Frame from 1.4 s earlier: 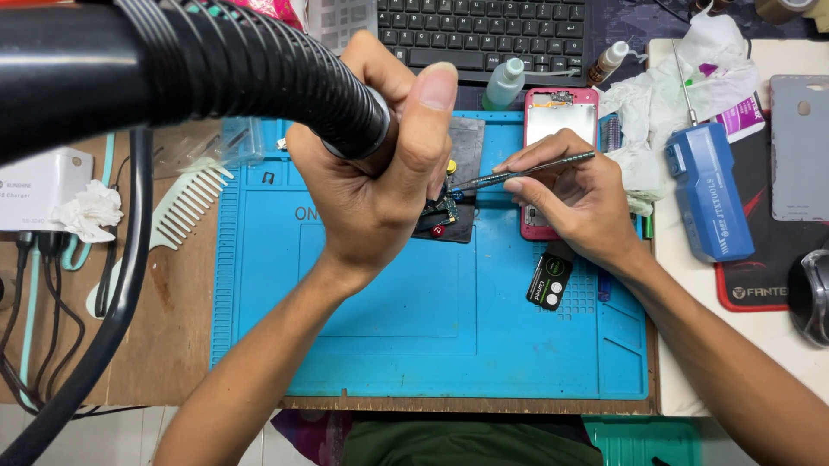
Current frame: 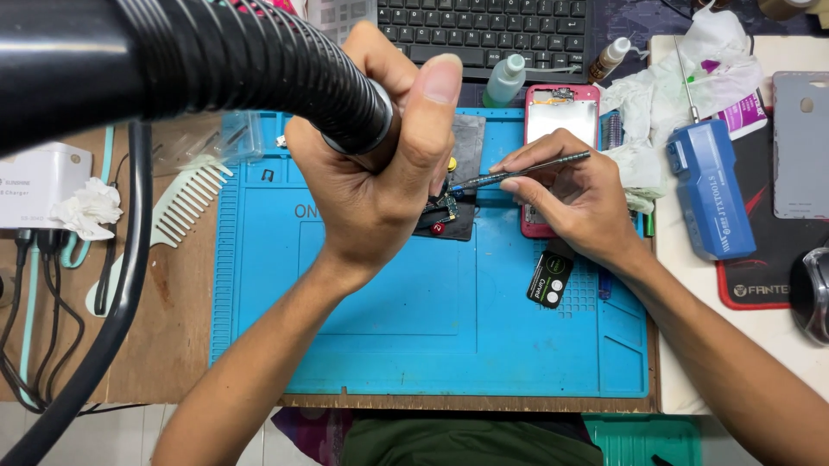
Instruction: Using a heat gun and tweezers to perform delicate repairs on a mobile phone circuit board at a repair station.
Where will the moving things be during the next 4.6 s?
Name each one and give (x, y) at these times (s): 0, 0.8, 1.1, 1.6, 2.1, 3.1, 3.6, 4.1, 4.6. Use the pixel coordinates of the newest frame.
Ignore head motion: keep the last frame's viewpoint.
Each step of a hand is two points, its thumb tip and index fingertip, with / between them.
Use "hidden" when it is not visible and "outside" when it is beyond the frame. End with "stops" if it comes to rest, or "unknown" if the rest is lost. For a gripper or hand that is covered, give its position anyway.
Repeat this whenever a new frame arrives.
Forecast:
black heat gun with hose: (367, 129) (367, 129) (367, 128) (369, 126) (369, 126) (368, 131) (366, 129) (133, 162) (3, 146)
dark metal tweezers: (518, 171) (518, 171) (517, 172) (518, 171) (517, 173) (517, 173) (519, 171) (530, 149) (458, 188)
left hand: (449, 69)/(406, 130) (446, 71)/(404, 130) (446, 69)/(404, 130) (449, 68)/(406, 129) (452, 66)/(408, 133) (449, 73)/(406, 138) (447, 70)/(403, 136) outside/(45, 104) outside
right hand: (507, 184)/(512, 168) (505, 185)/(510, 168) (505, 184)/(510, 169) (505, 184)/(510, 170) (503, 184)/(509, 170) (503, 183)/(506, 169) (504, 184)/(511, 167) (519, 161)/(505, 138) (419, 242)/(446, 235)

